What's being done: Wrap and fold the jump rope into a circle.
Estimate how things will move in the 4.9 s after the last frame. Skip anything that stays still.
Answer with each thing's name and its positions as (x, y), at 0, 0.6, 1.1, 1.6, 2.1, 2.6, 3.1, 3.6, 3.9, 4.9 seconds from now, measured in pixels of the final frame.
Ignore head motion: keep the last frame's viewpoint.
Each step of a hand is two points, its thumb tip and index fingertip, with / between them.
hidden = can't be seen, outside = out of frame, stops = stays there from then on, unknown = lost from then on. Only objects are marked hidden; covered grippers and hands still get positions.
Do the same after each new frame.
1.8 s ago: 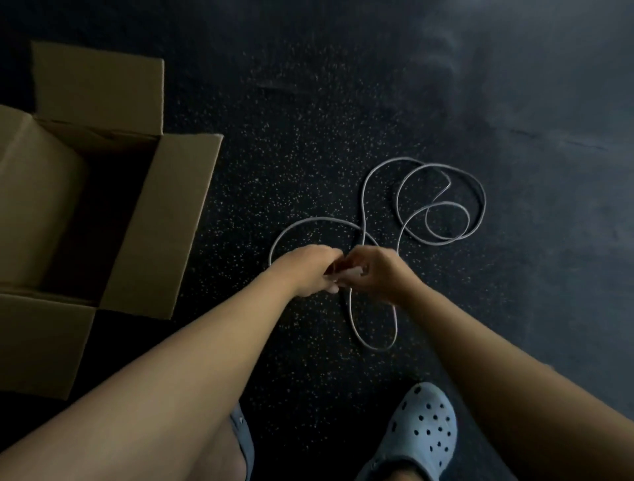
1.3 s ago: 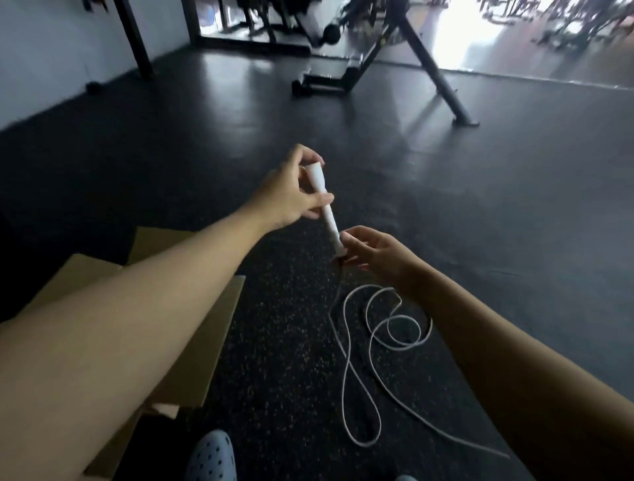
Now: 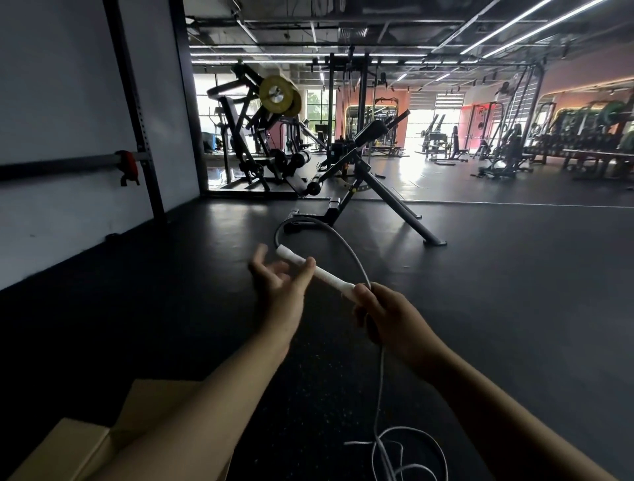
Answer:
gray jump rope with white handle: (342, 286) (331, 295) (342, 297) (359, 235) (344, 226) (359, 272) (345, 218) (347, 209) (336, 241) (366, 276)
left hand: (310, 255)/(271, 233) (369, 272)/(367, 268) (363, 247)/(373, 269) (297, 192)/(317, 199) (306, 210)/(295, 201) (370, 214)/(371, 246) (306, 156)/(326, 172) (318, 187)/(334, 195) (307, 231)/(280, 199) (385, 226)/(388, 203)
right hand: (356, 287)/(351, 307) (360, 258)/(367, 256) (387, 248)/(393, 274) (387, 229)/(362, 256) (376, 224)/(380, 254) (363, 227)/(372, 251) (416, 214)/(369, 235) (374, 209)/(365, 225) (378, 223)/(367, 227) (377, 196)/(376, 191)

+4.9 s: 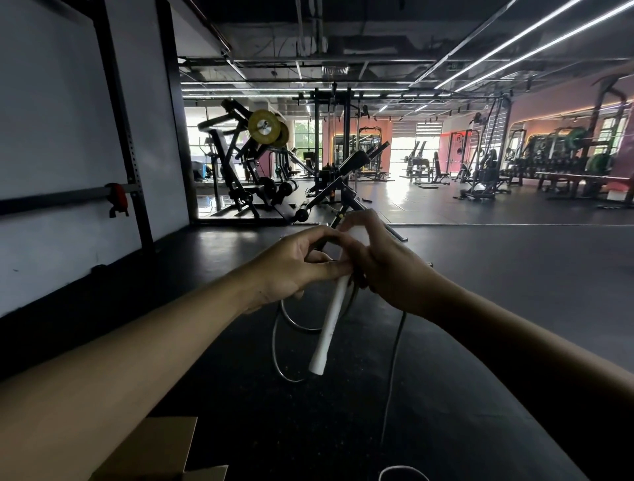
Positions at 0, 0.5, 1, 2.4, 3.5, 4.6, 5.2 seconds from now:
gray jump rope with white handle: (335, 307) (321, 255) (318, 259) (318, 213) (320, 263) (331, 274) (326, 237)
left hand: (350, 264)/(352, 243) (289, 224)/(279, 229) (277, 247)/(262, 250) (293, 196)/(304, 201) (305, 248)/(281, 194) (328, 223)/(327, 229) (286, 214)/(294, 226)
right hand: (341, 239)/(342, 234) (350, 247)/(332, 274) (344, 235)/(337, 258) (339, 233)/(317, 256) (344, 244)/(352, 254) (387, 235)/(375, 272) (371, 222)/(345, 245)

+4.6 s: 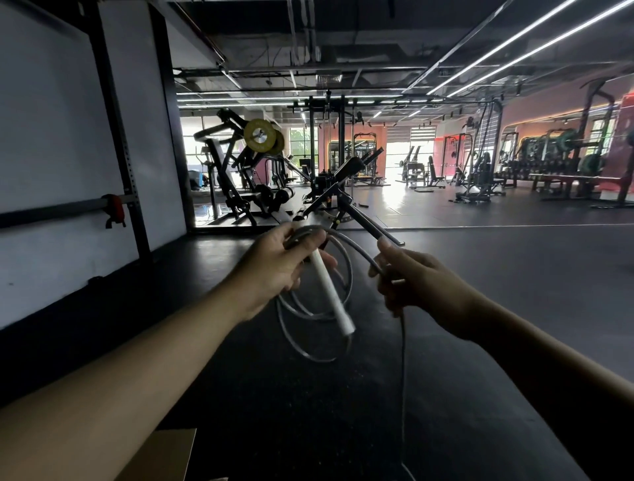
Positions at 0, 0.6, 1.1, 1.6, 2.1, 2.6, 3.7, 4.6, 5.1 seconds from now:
gray jump rope with white handle: (325, 283) (319, 247) (330, 277) (330, 312) (312, 228) (320, 212) (316, 303) (316, 246) (317, 224)
left hand: (321, 232)/(320, 238) (279, 224)/(288, 236) (325, 269)/(309, 233) (350, 272)/(341, 287) (277, 199)/(287, 208) (300, 213)/(316, 211) (345, 292)/(346, 270) (306, 202)/(315, 215) (290, 193)/(302, 208)
right hand: (378, 243)/(368, 280) (362, 231)/(337, 254) (349, 236)/(351, 259) (338, 251)/(345, 252) (361, 220)/(344, 247) (336, 227)/(331, 236) (321, 269)/(335, 241) (369, 202)/(352, 243) (344, 197)/(336, 223)

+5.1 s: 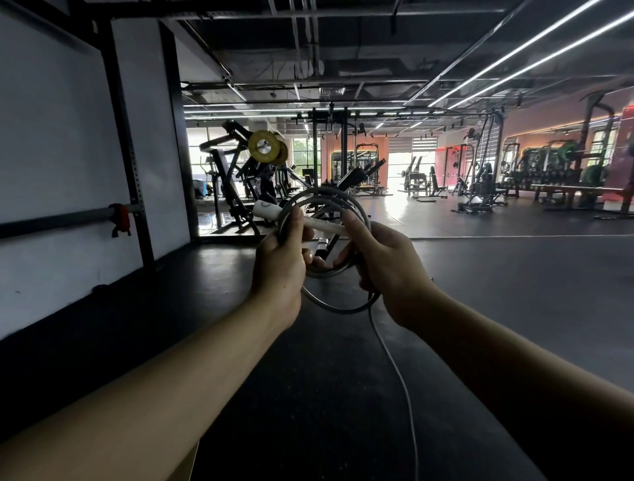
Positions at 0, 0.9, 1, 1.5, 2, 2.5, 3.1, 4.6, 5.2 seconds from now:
gray jump rope with white handle: (325, 238) (342, 297) (333, 308) (309, 241) (318, 198) (320, 292) (331, 308) (305, 237) (312, 300)
left hand: (299, 209)/(310, 222) (353, 276)/(343, 269) (353, 275)/(338, 283) (287, 204)/(284, 222) (286, 186)/(304, 205) (303, 269)/(287, 218) (354, 291)/(357, 266) (272, 219)/(278, 223) (334, 287)/(339, 253)
right hand: (351, 214)/(343, 238) (327, 249)/(338, 249) (335, 253)/(349, 250) (374, 214)/(358, 247) (327, 214)/(317, 233) (344, 275)/(354, 278) (335, 266)/(334, 232) (326, 219)/(320, 226) (314, 256)/(310, 250)

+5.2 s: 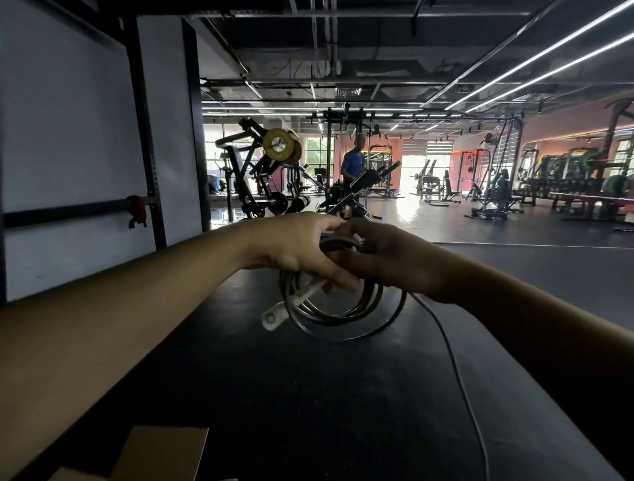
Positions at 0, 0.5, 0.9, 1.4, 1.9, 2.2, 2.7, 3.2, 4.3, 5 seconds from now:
gray jump rope with white handle: (332, 298) (324, 289) (342, 214) (324, 220) (326, 276) (321, 283) (342, 297) (358, 298) (322, 221) (324, 260)
left hand: (355, 286)/(360, 252) (347, 271)/(322, 273) (323, 187)/(319, 200) (300, 212)/(316, 232) (319, 266)/(314, 208) (357, 278)/(364, 229) (366, 268)/(367, 245) (379, 277)/(379, 260) (305, 185)/(312, 205) (345, 253)/(349, 219)
right hand: (336, 254)/(332, 249) (377, 232)/(379, 260) (357, 230)/(344, 241) (338, 236)/(330, 253) (345, 256)/(358, 264) (343, 251)/(351, 249) (334, 230)/(354, 208) (343, 177)/(348, 183) (342, 205)/(336, 230) (321, 214)/(330, 228)

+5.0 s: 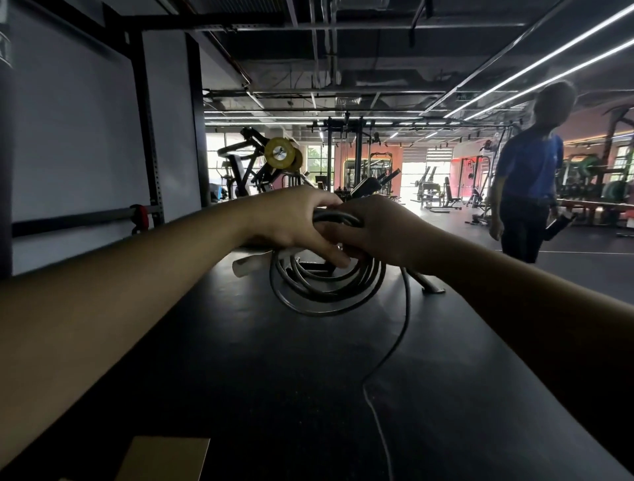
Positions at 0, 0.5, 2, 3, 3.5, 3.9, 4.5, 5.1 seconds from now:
gray jump rope with white handle: (325, 270) (309, 264) (330, 268) (324, 297) (338, 227) (331, 210) (342, 249) (323, 305)
left hand: (346, 263)/(349, 229) (338, 235)/(309, 244) (327, 268)/(328, 198) (362, 288)/(365, 263) (333, 193)/(335, 192) (309, 176)/(317, 186) (324, 221)/(281, 150) (360, 292)/(348, 280)
right hand: (322, 225)/(330, 239) (386, 195)/(391, 247) (354, 265)/(361, 266) (360, 211)/(363, 235) (379, 186)/(356, 228) (349, 195)/(340, 209) (344, 212)/(348, 217) (337, 249)/(347, 249)

